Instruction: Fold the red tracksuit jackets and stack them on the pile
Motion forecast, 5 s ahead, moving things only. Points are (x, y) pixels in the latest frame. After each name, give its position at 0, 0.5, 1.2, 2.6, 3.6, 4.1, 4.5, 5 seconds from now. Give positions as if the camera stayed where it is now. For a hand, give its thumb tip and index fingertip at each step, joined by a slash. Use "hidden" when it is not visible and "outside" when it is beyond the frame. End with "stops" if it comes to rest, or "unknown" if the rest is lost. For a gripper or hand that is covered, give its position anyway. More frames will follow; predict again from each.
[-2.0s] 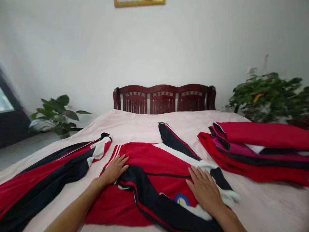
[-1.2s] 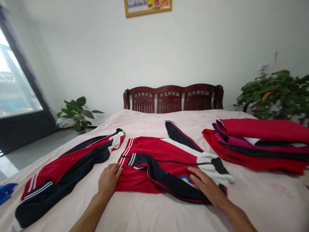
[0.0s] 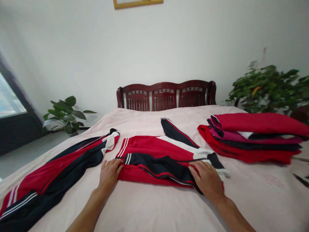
left hand: (123, 164)/(124, 163) (136, 170)/(139, 171) (136, 158)/(139, 160) (129, 157)/(130, 149) (109, 154)/(115, 153) (111, 168)/(109, 158) (121, 162)/(124, 153) (130, 168)/(131, 158)
right hand: (190, 167)/(189, 166) (184, 191)/(172, 174) (190, 184)/(176, 173) (188, 167)/(189, 169) (212, 163)/(206, 173) (207, 176)/(210, 180) (191, 168)/(189, 159) (185, 176)/(184, 164)

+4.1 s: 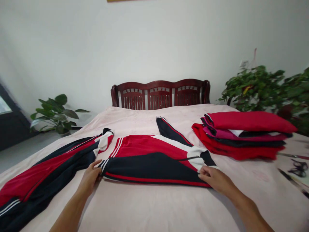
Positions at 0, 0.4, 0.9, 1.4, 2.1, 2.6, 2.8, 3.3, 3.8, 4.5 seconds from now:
red, navy and white tracksuit jacket: (157, 159) (158, 160) (158, 160) (159, 160) (156, 170) stops
left hand: (102, 170)/(101, 159) (113, 164)/(117, 154) (123, 169)/(124, 159) (103, 182)/(120, 167) (95, 203)/(111, 182) (141, 156)/(143, 148) (131, 151)/(133, 145) (130, 147)/(128, 137) (127, 147)/(128, 147) (146, 154)/(147, 150)
right hand: (199, 173)/(202, 177) (184, 167)/(182, 158) (178, 175)/(177, 163) (191, 185)/(178, 171) (182, 187)/(174, 174) (163, 154)/(163, 147) (171, 151)/(171, 144) (176, 140)/(182, 138) (178, 135)/(178, 135) (180, 143)/(180, 143)

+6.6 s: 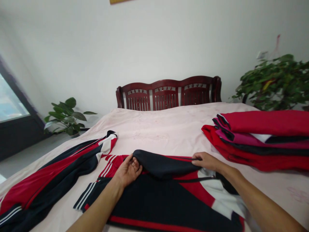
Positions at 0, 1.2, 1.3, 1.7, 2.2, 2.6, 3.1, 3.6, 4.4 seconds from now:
left hand: (133, 155)/(134, 158) (116, 160)/(117, 151) (116, 159)/(121, 152) (110, 162)/(115, 161) (110, 170)/(115, 170) (129, 157)/(131, 154) (130, 168)/(130, 158) (124, 176)/(124, 164) (124, 175)/(123, 163)
right hand: (193, 162)/(195, 164) (196, 160)/(191, 157) (188, 161)/(184, 159) (170, 183)/(165, 184) (169, 184)/(165, 185) (172, 159)/(171, 151) (190, 166)/(196, 158) (176, 202)/(176, 182) (228, 177)/(238, 177)

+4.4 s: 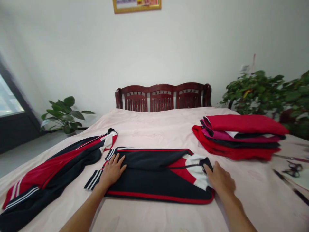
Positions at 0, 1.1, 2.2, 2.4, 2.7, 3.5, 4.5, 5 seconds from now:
left hand: (125, 165)/(124, 156) (127, 165)/(126, 156) (167, 167)/(161, 159) (165, 162)/(160, 157) (158, 161)/(160, 157) (152, 173)/(153, 161) (101, 163)/(101, 163) (105, 166)/(108, 162)
right hand: (207, 163)/(215, 164) (160, 168)/(165, 166) (168, 160)/(165, 158) (168, 159)/(165, 158) (168, 158)/(163, 157) (174, 158)/(176, 151) (175, 158)/(176, 152) (177, 157)/(176, 154)

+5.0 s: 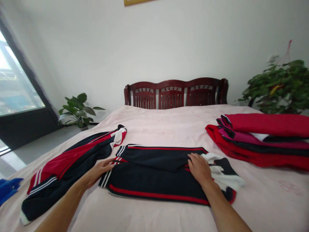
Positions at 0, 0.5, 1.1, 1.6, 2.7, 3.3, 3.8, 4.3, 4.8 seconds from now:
red, navy and white tracksuit jacket: (167, 172) (167, 173) (168, 172) (174, 173) (184, 175) stops
right hand: (190, 159)/(188, 155) (187, 158)/(181, 154) (135, 152)/(138, 143) (162, 142)/(150, 137) (181, 161)/(184, 163) (185, 156)/(186, 159) (188, 157)/(187, 152) unknown

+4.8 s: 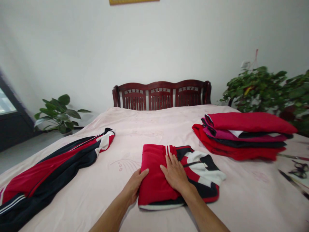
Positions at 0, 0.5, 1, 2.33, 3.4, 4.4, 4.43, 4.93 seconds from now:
red, navy and white tracksuit jacket: (174, 176) (174, 177) (174, 177) (172, 170) (172, 174) (181, 171) (185, 169) (262, 98)
left hand: (151, 169)/(153, 167) (152, 174)/(153, 168) (152, 174)/(153, 168) (173, 182)/(173, 165) (153, 164)/(151, 161) (162, 162)/(164, 158) (163, 162)/(165, 158) (151, 169)/(151, 163)
right hand: (161, 165)/(167, 155) (161, 166)/(166, 155) (162, 166)/(166, 155) (183, 152)/(182, 150) (177, 155)/(180, 150) (190, 159)/(184, 154) (192, 157)/(187, 151) (253, 102)/(266, 101)

